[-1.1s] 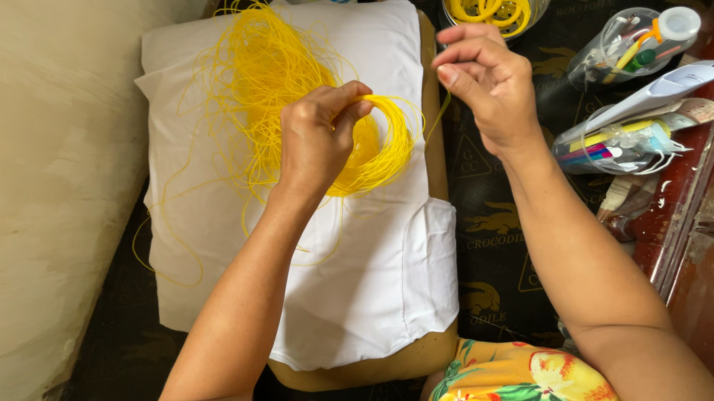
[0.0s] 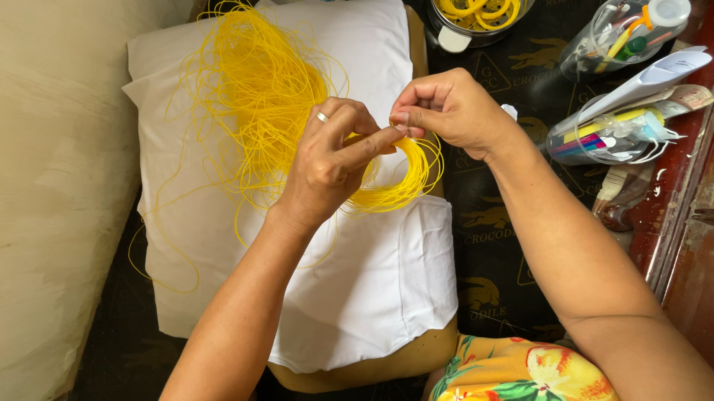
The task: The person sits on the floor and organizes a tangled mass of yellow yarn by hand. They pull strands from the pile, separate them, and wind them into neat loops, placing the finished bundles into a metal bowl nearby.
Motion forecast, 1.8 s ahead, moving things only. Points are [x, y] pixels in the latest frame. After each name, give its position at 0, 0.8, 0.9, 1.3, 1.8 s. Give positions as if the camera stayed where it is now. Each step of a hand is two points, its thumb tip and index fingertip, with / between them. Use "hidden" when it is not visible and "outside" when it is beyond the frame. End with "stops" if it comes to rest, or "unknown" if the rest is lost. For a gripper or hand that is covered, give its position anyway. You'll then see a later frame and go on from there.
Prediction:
coiled loop of yellow yarn: [397, 170] [356, 163] [364, 160] [361, 160] [403, 198]
left hand: [382, 144]/[402, 128] [352, 129]/[354, 117] [356, 122]/[357, 106] [359, 127]/[367, 114] [397, 163]/[395, 151]
right hand: [398, 117]/[397, 120] [390, 131]/[388, 120] [368, 147]/[372, 128] [399, 101]/[392, 111] [401, 138]/[403, 144]

